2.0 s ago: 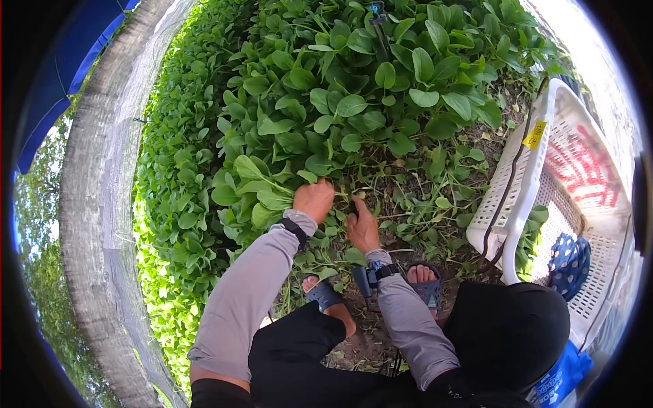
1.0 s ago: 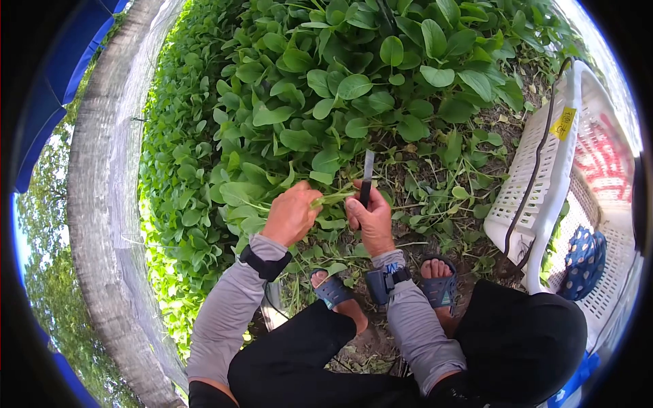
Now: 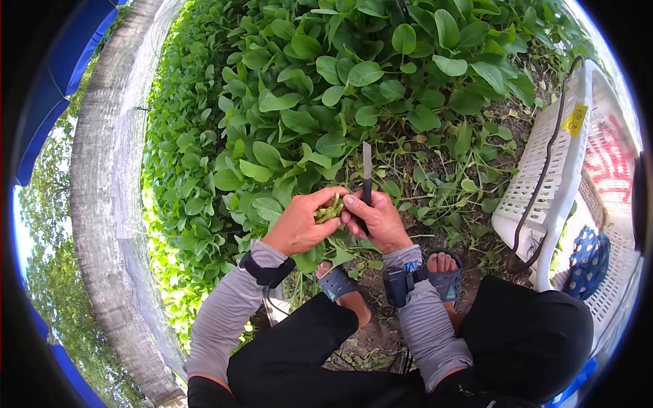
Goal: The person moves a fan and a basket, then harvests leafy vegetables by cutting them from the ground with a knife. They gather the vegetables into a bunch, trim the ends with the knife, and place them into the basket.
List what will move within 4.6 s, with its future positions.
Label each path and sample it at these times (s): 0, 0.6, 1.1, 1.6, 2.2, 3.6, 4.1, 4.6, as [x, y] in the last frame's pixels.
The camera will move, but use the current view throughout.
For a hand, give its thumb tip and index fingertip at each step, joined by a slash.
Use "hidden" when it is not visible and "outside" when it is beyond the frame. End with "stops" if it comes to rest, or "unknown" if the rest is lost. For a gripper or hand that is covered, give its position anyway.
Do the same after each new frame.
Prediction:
black-handled knife: [367, 182] [390, 183] [380, 151] [364, 140] [363, 145] [314, 175] [337, 145] [326, 204]
bunch of leafy greens: [301, 216] [311, 215] [293, 161] [275, 164] [269, 164] [260, 231] [260, 250] [275, 256]
left hand: [341, 224]/[348, 203] [331, 200]/[329, 206] [352, 162]/[367, 143] [323, 150]/[327, 130] [319, 151]/[322, 145] [282, 229]/[281, 212] [273, 243]/[275, 232] [287, 251]/[284, 234]
right hand: [349, 196]/[347, 207] [379, 196]/[380, 207] [385, 167]/[385, 150] [368, 152]/[366, 134] [367, 154]/[363, 138] [303, 200]/[304, 196] [341, 171]/[333, 161] [302, 228]/[301, 227]

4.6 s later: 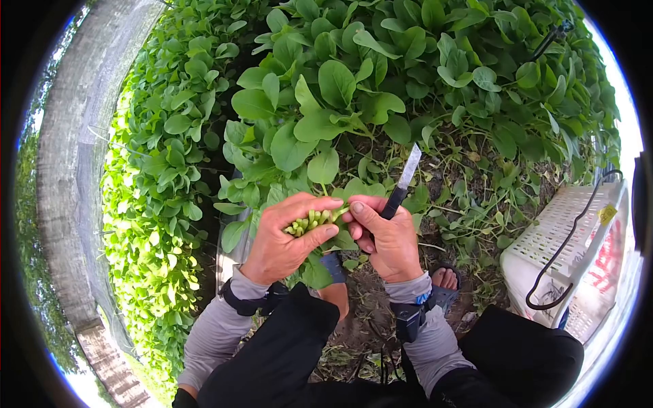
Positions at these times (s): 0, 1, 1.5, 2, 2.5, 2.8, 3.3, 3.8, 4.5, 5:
black-handled knife: [401, 186] [374, 150] [414, 169] [368, 189] [357, 193] [354, 208] [341, 192] [355, 144] [403, 158] [369, 179]
bunch of leafy greens: [308, 230] [278, 138] [313, 184] [315, 221] [273, 232] [291, 220] [306, 280] [261, 159] [298, 203] [290, 212]
left hand: [336, 230]/[338, 205] [328, 140]/[334, 131] [331, 174]/[333, 161] [336, 213]/[350, 186] [279, 209]/[275, 167] [299, 188]/[301, 158] [347, 254]/[344, 250] [305, 149]/[305, 121] [309, 200]/[310, 176] [312, 215]/[322, 188]
right hand: [358, 204]/[350, 201] [376, 168]/[377, 150] [385, 179]/[387, 165] [353, 202]/[358, 190] [322, 250]/[331, 169] [311, 243]/[319, 208] [335, 199]/[333, 197] [359, 160]/[359, 144] [377, 177]/[378, 167] [347, 206]/[348, 203]

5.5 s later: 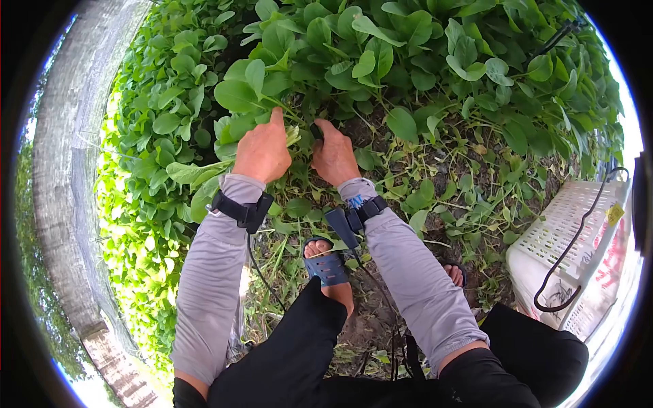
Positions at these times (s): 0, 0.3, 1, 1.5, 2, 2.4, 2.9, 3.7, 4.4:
black-handled knife: [316, 131] [315, 139] [318, 153] [306, 142] [297, 170] [288, 208] [268, 222] [296, 179] [308, 161]
bunch of leafy greens: [235, 163] [233, 165] [236, 176] [235, 177] [240, 222] [257, 240] [245, 225] [253, 230] [245, 187]
left hand: [278, 145]/[277, 111] [261, 147]/[260, 138] [261, 163]/[259, 146] [259, 166]/[257, 147] [244, 201]/[247, 178] [272, 222]/[269, 194] [259, 198]/[250, 177] [249, 198]/[254, 180] [273, 187]/[259, 164]
right hand: [321, 142]/[319, 122] [319, 159]/[317, 137] [322, 170]/[322, 151] [302, 148]/[305, 142] [301, 172]/[295, 154] [301, 213]/[288, 197] [280, 225]/[276, 207] [272, 270]/[277, 220] [318, 178]/[314, 156]

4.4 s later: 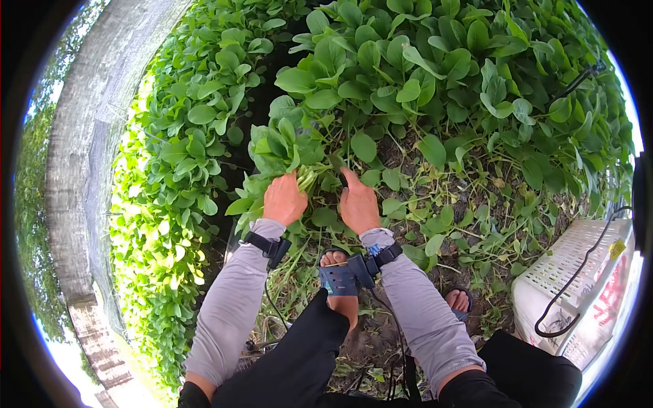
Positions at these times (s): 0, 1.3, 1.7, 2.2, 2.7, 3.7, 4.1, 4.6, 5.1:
black-handled knife: [341, 173] [402, 198] [357, 210] [345, 157] [329, 161] [377, 169] [393, 161] [366, 177] [360, 177]
bunch of leafy greens: [276, 189] [296, 249] [327, 243] [304, 163] [276, 171] [287, 215] [305, 219] [325, 210] [328, 216]
left hand: [302, 193]/[292, 169] [308, 251]/[316, 222] [351, 255]/[351, 232] [321, 167]/[325, 130] [289, 168]/[290, 161] [302, 219]/[302, 203] [314, 227]/[318, 195] [335, 205]/[328, 184] [343, 210]/[339, 190]
right hand: [348, 191]/[347, 170] [377, 220]/[383, 210] [348, 234]/[358, 221] [348, 172]/[348, 152] [330, 170]/[328, 156] [347, 199]/[360, 151] [368, 180]/[366, 171] [354, 195]/[357, 183] [358, 198]/[359, 194]

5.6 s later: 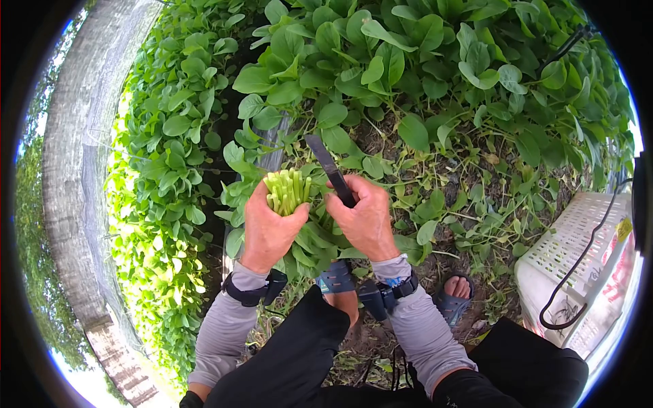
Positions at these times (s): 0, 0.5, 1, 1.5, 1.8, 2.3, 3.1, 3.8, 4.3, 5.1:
black-handled knife: [334, 173] [324, 175] [332, 174] [341, 170] [348, 168] [322, 188] [295, 186] [313, 184] [306, 220] [285, 215]
bunch of leafy greens: [296, 214] [295, 216] [288, 213] [297, 217] [304, 220] [260, 216] [245, 203] [250, 227] [261, 266] [236, 239]
left hand: [304, 203]/[293, 184] [305, 207]/[293, 184] [291, 209]/[284, 184] [300, 213]/[293, 188] [315, 223]/[305, 193] [274, 217]/[267, 192] [266, 203]/[255, 186] [259, 227]/[252, 205] [273, 268]/[272, 237] [254, 240]/[244, 216]
right hand: [332, 196]/[338, 194] [318, 197]/[329, 202] [319, 204]/[325, 195] [323, 206]/[326, 190] [321, 205]/[326, 193] [318, 212]/[320, 206] [303, 196]/[298, 183] [304, 190]/[310, 183] [287, 251]/[289, 234] [292, 226]/[287, 204]

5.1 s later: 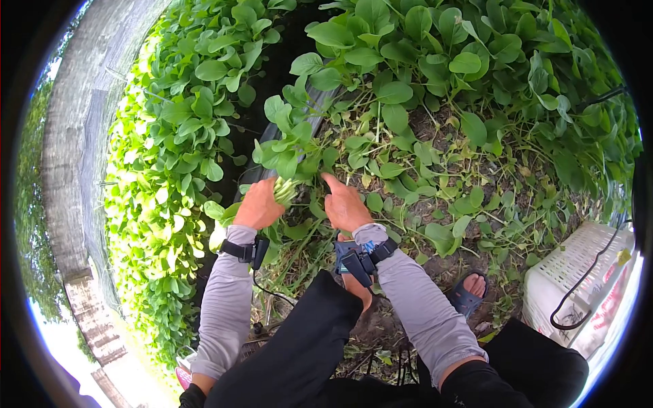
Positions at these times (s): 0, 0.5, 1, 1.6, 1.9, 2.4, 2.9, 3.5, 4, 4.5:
black-handled knife: [323, 184] [348, 189] [473, 169] [383, 189] [365, 205] [338, 168] [322, 160] [363, 158] [379, 150] [390, 155]
bunch of leafy greens: [260, 202] [274, 222] [295, 230] [326, 232] [320, 230] [271, 160] [262, 167] [285, 185] [301, 196] [302, 205]
left hand: [282, 206]/[273, 178] [283, 227]/[280, 206] [313, 231]/[312, 188] [343, 218]/[335, 180] [336, 217]/[328, 180] [297, 159]/[300, 132] [285, 169]/[285, 156] [299, 200]/[299, 179] [315, 209]/[318, 188] [319, 220]/[323, 198]
right hand: [330, 197]/[327, 173] [342, 209]/[341, 197] [425, 178]/[433, 168] [345, 194]/[355, 184] [340, 195]/[352, 206] [336, 179]/[341, 161] [324, 168]/[324, 152] [351, 183]/[353, 158] [373, 167]/[367, 170] [358, 187]/[358, 182]

